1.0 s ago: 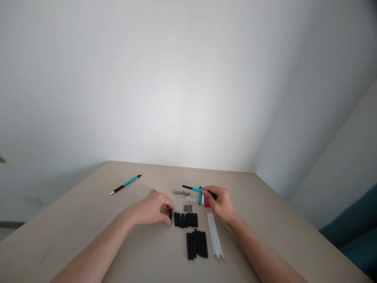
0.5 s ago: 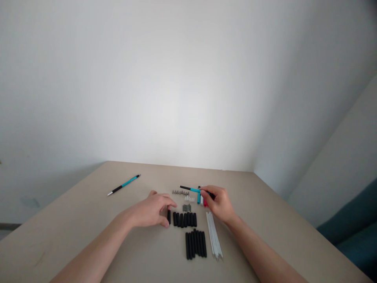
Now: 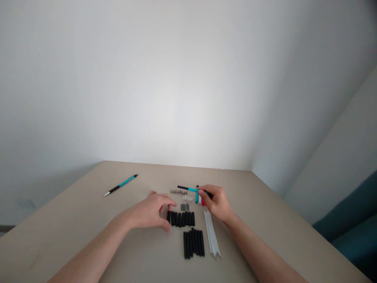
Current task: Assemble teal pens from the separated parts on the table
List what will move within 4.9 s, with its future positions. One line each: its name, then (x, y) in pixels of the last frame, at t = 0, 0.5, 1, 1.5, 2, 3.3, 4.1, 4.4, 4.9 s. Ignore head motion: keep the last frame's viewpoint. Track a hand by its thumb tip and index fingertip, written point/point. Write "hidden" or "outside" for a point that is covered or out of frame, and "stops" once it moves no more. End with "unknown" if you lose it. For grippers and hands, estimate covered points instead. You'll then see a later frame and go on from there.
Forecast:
teal pen barrel with black clip: (195, 190) (188, 201) (185, 198) (186, 199) (185, 198) (185, 196) (183, 200) (185, 197) (191, 190)
thin black pen tube: (183, 188) (175, 200) (174, 199) (173, 200) (174, 198) (175, 198) (174, 200) (175, 199) hidden
left hand: (173, 232)/(176, 210) (178, 201)/(175, 202) (172, 195)/(166, 208) (172, 195)/(169, 200) (172, 195)/(166, 207) (171, 197)/(172, 204) (177, 202)/(173, 204) (175, 198)/(173, 204) (157, 198)/(167, 196)
right hand: (199, 191)/(196, 194) (192, 199)/(193, 209) (190, 198)/(184, 199) (192, 199)/(187, 202) (191, 197)/(188, 201) (190, 196)/(186, 193) (188, 198)/(188, 205) (189, 196)/(190, 201) (195, 190)/(193, 193)

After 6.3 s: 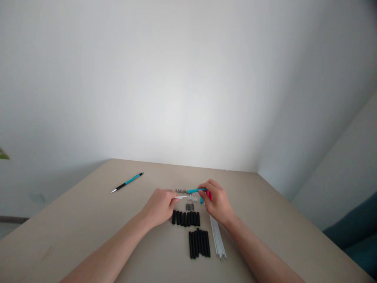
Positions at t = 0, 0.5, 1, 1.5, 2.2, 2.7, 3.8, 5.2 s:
teal pen barrel with black clip: (197, 190) (198, 195) (195, 201) (203, 194) (210, 185) (227, 176) (229, 184) hidden
white ink refill: (181, 197) (185, 198) (186, 195) (181, 198) (183, 199) (178, 190) (176, 186) (203, 190)
left hand: (178, 198)/(175, 207) (184, 199)/(184, 207) (187, 198)/(182, 203) (182, 198)/(185, 199) (185, 199)/(182, 206) (181, 191)/(178, 198) (173, 188)/(176, 194) (181, 195)/(186, 201)
right hand: (202, 191)/(199, 191) (192, 199)/(191, 197) (191, 198)/(187, 199) (197, 189)/(197, 193) (204, 184)/(206, 185) (229, 176)/(227, 174) (230, 189)/(227, 187) (215, 178)/(212, 187)

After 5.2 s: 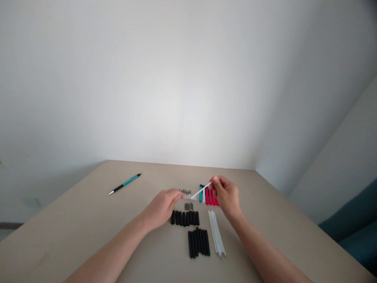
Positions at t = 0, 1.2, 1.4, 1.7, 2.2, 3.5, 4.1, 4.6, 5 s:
thin black pen tube: hidden (178, 193) (179, 195) (189, 199) (190, 196) (195, 192) (195, 194) stops
white ink refill: (201, 189) (232, 240) (220, 235) stops
left hand: (180, 194)/(184, 201) (180, 192)/(184, 194) (180, 193)/(181, 194) (185, 198)/(185, 199) (186, 199)/(187, 199) (176, 200)/(181, 204) (177, 200)/(181, 204) (175, 199)/(184, 204) (174, 202)/(187, 204)
right hand: (213, 177)/(211, 186) (225, 219)/(229, 226) (221, 218)/(224, 226) (204, 205)/(199, 202) (198, 193)/(196, 196) stops

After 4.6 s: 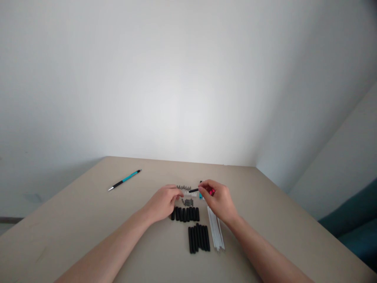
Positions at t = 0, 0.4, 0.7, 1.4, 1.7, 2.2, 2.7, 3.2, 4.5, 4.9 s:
teal and black pen: (125, 180) (125, 180) (125, 180) (125, 180) (125, 180) (126, 179) (132, 178) (156, 173) (186, 184) (185, 186)
thin black pen tube: (194, 190) (194, 191) (192, 192) (185, 223) (181, 241) (185, 244) (188, 245) (189, 239) stops
short black rubber grip: (118, 184) (118, 184) (118, 184) (118, 184) (118, 184) hidden hidden hidden (177, 183) (175, 186)
left hand: (176, 195)/(184, 200) (175, 198)/(188, 200) (186, 200)/(188, 193) (175, 189)/(180, 190) (169, 183)/(174, 186) (134, 179)/(131, 175) (131, 182)/(132, 181) (152, 174)/(157, 173) (175, 183)/(169, 186) (171, 180)/(164, 194)
right hand: (202, 189)/(199, 190) (201, 189)/(198, 190) (200, 190)/(197, 191) (184, 235)/(181, 238) (185, 237)/(179, 243) (189, 236)/(181, 246) (191, 236)/(185, 245) (191, 196)/(188, 194) (207, 178)/(212, 199) (204, 184)/(205, 198)

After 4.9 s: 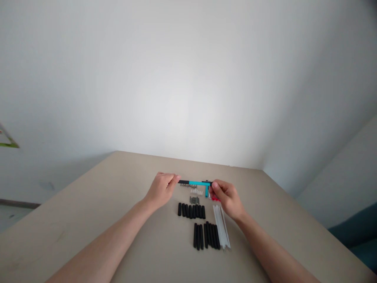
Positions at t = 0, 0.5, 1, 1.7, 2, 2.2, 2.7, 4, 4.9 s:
teal and black pen: (194, 183) (195, 184) (196, 185) (201, 180) (201, 180) (202, 180) (202, 179) (197, 186) (195, 187)
short black rubber grip: (184, 182) (185, 182) (186, 183) (191, 179) (191, 179) (191, 179) (192, 178) (188, 186) (186, 186)
left hand: (179, 177)/(171, 190) (180, 176)/(173, 191) (181, 177)/(174, 192) (175, 182)/(178, 182) (174, 182)/(178, 186) (176, 183)/(179, 185) (176, 183)/(181, 178) (187, 186)/(184, 190) (188, 188)/(187, 190)
right hand: (212, 183)/(212, 196) (209, 183)/(208, 190) (206, 186)/(203, 185) (211, 182)/(209, 181) (211, 181)/(210, 181) (212, 181)/(210, 181) (212, 181)/(210, 180) (207, 187)/(204, 186) (206, 188)/(202, 186)

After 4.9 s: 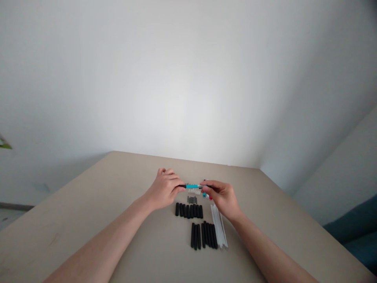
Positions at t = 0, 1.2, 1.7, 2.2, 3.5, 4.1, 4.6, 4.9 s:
teal and black pen: (192, 186) (194, 188) (194, 193) (199, 188) (200, 190) (195, 196) stops
short black rubber grip: (183, 186) (186, 186) (180, 185) (174, 183) (174, 209) (174, 212) stops
left hand: (185, 188)/(185, 190) (185, 186)/(186, 189) (187, 188)/(187, 190) (178, 184)/(180, 188) (178, 195)/(174, 202) (186, 191)/(184, 195) (185, 191)/(180, 198) (187, 191)/(183, 197)
right hand: (203, 187)/(200, 186) (198, 191)/(195, 190) (196, 194)/(197, 207) (200, 190)/(199, 201) (200, 191)/(200, 202) (195, 198)/(195, 209) (194, 197)/(200, 208) (193, 200)/(199, 209)

